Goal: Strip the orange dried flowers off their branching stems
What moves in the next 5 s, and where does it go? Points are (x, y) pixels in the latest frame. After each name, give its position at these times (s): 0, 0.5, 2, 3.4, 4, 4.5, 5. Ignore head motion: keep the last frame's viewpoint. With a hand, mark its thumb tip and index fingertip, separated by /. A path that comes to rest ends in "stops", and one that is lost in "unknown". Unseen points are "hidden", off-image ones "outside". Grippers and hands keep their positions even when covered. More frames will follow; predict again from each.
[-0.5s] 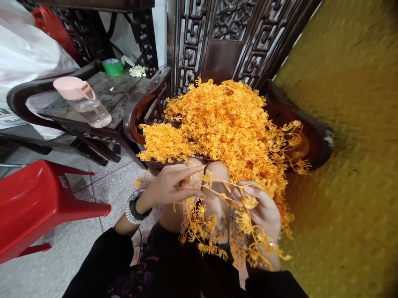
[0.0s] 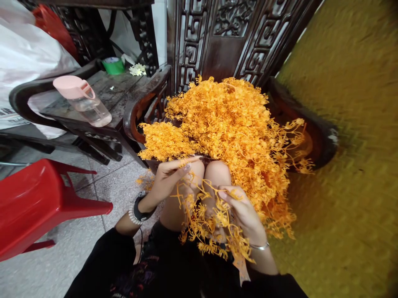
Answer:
orange flower branch with long stem: (221, 212) (218, 219) (229, 188) (289, 234) (254, 222) (262, 215) (276, 206)
right hand: (217, 192)/(225, 202) (225, 206)/(232, 221) (263, 178)/(254, 190) (296, 172)/(285, 194) (258, 170)/(247, 184) (294, 188)/(274, 191) (328, 178)/(304, 184)

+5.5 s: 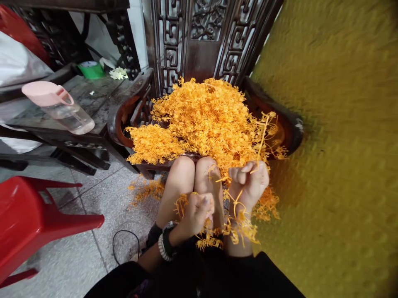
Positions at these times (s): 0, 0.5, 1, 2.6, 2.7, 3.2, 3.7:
orange flower branch with long stem: (244, 192) (235, 193) (223, 188) (239, 175) (231, 179) (227, 176) (230, 177)
left hand: (207, 195)/(207, 214) (231, 202)/(219, 213) (233, 220)/(214, 202) (191, 180)/(199, 197) (200, 189)/(207, 201) (225, 200)/(220, 202) (220, 196)/(216, 209)
right hand: (259, 162)/(245, 172) (246, 162)/(236, 171) (230, 161)/(225, 163) (259, 144)/(246, 153) (245, 144)/(236, 154) (235, 142)/(227, 152) (248, 141)/(239, 150)

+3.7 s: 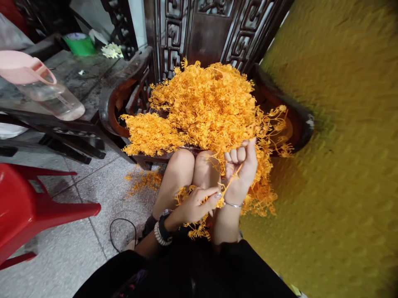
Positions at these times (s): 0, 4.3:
sparse orange flower sprig: (144, 181) (119, 181)
left hand: (221, 196)/(215, 207) (83, 174)/(89, 181)
right hand: (257, 138)/(245, 148) (209, 203)/(202, 195)

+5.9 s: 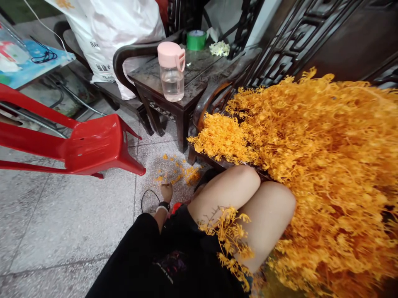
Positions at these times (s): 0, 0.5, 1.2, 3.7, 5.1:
orange flower branch: (231, 237) (231, 237) (231, 237) (231, 241) (250, 242)
sparse orange flower sprig: (173, 174) (188, 172) (209, 196) hidden hidden
left hand: (174, 178)/(171, 176) (182, 168)/(180, 179) (194, 180)/(188, 198) (228, 216)/(228, 216) (239, 212)/(241, 219)

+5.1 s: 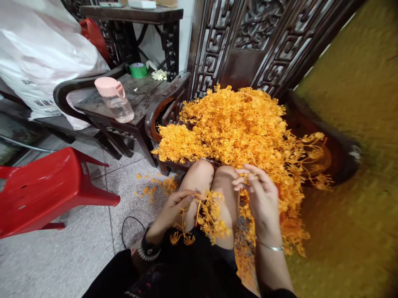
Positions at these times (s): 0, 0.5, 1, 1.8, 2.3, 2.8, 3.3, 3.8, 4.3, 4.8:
orange flower branch: (206, 215) (203, 213) (218, 221) (204, 193) (206, 187) (207, 182) (214, 189) (219, 204) (208, 203) (210, 201)
left hand: (193, 195)/(199, 201) (200, 193)/(199, 207) (200, 198)/(193, 218) (185, 180)/(180, 200) (205, 199)/(210, 199) (212, 193)/(207, 202) (188, 177)/(193, 189) (182, 174)/(187, 185) (217, 182)/(211, 191) (216, 188)/(211, 198)
right hand: (253, 177)/(248, 170) (222, 187)/(218, 192) unknown

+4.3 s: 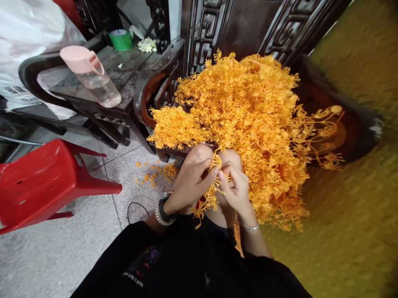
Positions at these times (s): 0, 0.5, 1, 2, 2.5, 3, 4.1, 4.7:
orange flower branch: (210, 190) (212, 188) (248, 205) (247, 208) (227, 214) (212, 217) (206, 216) (206, 216)
handful of orange flower heads: hidden hidden hidden hidden hidden (362, 178) (218, 193) (202, 172)
left hand: (219, 168)/(212, 178) (219, 175)/(213, 185) (214, 187)/(201, 200) (196, 180)/(195, 199) (206, 193)/(204, 195) (184, 180)/(184, 199) (188, 160)/(193, 183) (177, 148)/(182, 162)

